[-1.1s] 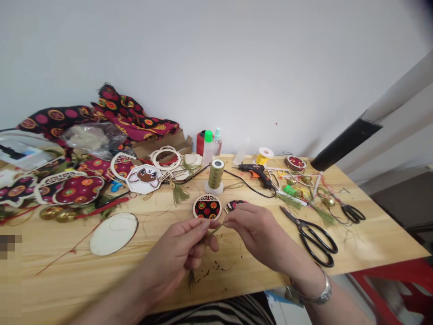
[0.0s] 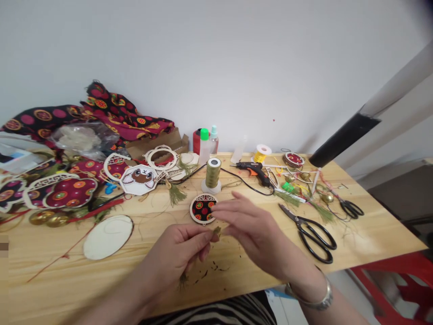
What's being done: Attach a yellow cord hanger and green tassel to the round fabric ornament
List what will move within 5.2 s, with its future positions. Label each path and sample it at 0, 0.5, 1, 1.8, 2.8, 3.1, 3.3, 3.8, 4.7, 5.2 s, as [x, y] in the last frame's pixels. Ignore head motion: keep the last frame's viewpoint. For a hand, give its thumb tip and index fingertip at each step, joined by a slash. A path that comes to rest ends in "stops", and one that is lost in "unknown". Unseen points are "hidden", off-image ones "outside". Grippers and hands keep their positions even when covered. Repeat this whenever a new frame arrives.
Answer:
green thread tassel: [214, 235] [212, 235] [205, 228] [218, 231] [209, 235] [212, 234] [209, 236] [215, 242] [215, 234] [211, 233]
left hand: [217, 231]/[219, 246] [218, 231]/[214, 257] [200, 229]/[202, 242] [212, 234]/[223, 230] [207, 232]/[212, 240] [211, 233]/[214, 244] [212, 236]/[209, 255] [217, 239]/[210, 265] [210, 235]/[217, 244] [210, 229]/[215, 236]
right hand: [228, 225]/[212, 216] [219, 233]/[213, 247] [237, 214]/[233, 222] [226, 224]/[225, 237] [250, 201]/[245, 206] [223, 229]/[210, 221] [215, 237]/[203, 234] [223, 235]/[218, 247] [218, 232]/[224, 244] [218, 235]/[224, 248]

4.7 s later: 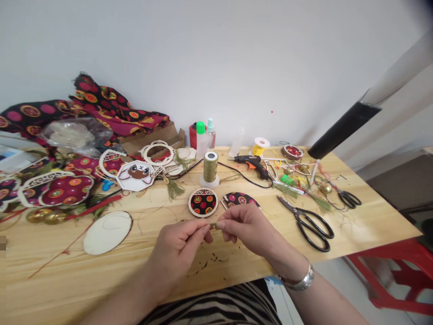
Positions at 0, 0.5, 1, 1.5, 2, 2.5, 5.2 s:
green thread tassel: [212, 227] [209, 226] [203, 228] [193, 222] [207, 229] [200, 225] [205, 258]
left hand: [208, 228]/[215, 236] [207, 222]/[213, 228] [201, 216]/[206, 217] [181, 204]/[189, 198] [212, 224]/[219, 230] [204, 211]/[207, 213] unknown
right hand: [216, 225]/[221, 236] [216, 228]/[222, 240] [206, 232]/[215, 244] [210, 236]/[218, 252] [221, 222]/[213, 216] [221, 217]/[217, 223] [209, 257]/[207, 266]

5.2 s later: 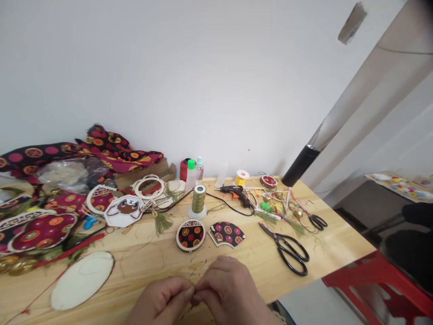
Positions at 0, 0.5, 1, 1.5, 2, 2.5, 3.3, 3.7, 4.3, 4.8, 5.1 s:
green thread tassel: [194, 293] [195, 284] [196, 270] [187, 282] [188, 279] [187, 284] [189, 283] [189, 278] [189, 283] [195, 274] [197, 274]
right hand: [198, 292]/[196, 302] [203, 278]/[202, 289] [205, 265]/[203, 275] [205, 259]/[203, 271] [204, 258]/[200, 267] [206, 262]/[203, 274] [209, 257]/[206, 270] [205, 259]/[195, 263] [203, 267]/[203, 273] [205, 269]/[204, 271] [206, 270]/[204, 273]

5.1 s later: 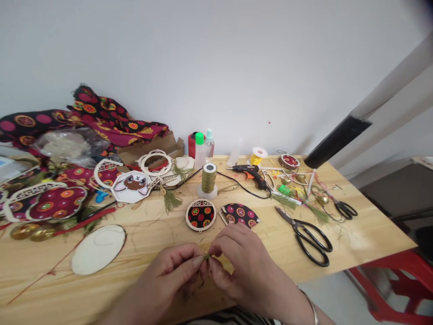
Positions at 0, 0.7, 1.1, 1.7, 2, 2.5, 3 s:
green thread tassel: [206, 260] [205, 259] [204, 259] [200, 248] [201, 250] stops
left hand: [204, 256]/[201, 276] [204, 257]/[200, 279] [204, 255]/[201, 276] [202, 249]/[200, 259] [203, 250]/[199, 264] [200, 249]/[200, 268] [202, 252]/[201, 267]
right hand: [216, 258]/[213, 260] [215, 258]/[212, 259] [215, 258]/[211, 259] [205, 249]/[199, 245] [211, 249]/[207, 254] stops

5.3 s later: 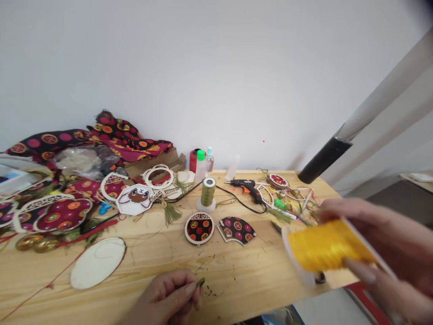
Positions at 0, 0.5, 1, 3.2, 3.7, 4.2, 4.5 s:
green thread tassel: hidden [192, 265] [170, 271] hidden hidden [156, 262] [185, 277]
spool of yellow cord: hidden hidden outside [261, 214] [245, 207] [253, 198] [254, 200]
yellow cord strand: hidden hidden [197, 257] hidden hidden [178, 282] [201, 251]

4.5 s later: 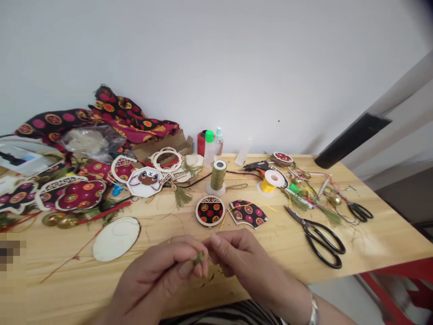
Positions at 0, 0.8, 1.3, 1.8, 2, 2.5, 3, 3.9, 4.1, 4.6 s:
green thread tassel: [198, 260] [203, 239] [198, 235] [198, 237] [196, 235] [203, 238] [199, 245] [209, 250] stops
yellow cord strand: [214, 235] [230, 222] [213, 241] [213, 242] [221, 229] [212, 235] [206, 245] [218, 250] stops
left hand: [197, 261]/[201, 280] [205, 241]/[208, 250] [203, 229]/[204, 237] [201, 231]/[204, 238] [200, 231]/[201, 237] [203, 238]/[209, 241] [204, 235]/[206, 239] [212, 249]/[212, 266] [211, 249]/[210, 267] [208, 249]/[210, 260]
right hand: [209, 239]/[209, 277] [247, 213]/[246, 224] [219, 251]/[218, 271] [217, 251]/[221, 270] [223, 235]/[226, 254] [209, 240]/[216, 264] [203, 258]/[206, 275] [224, 241]/[213, 235] [223, 243]/[214, 240] [228, 240]/[225, 252]

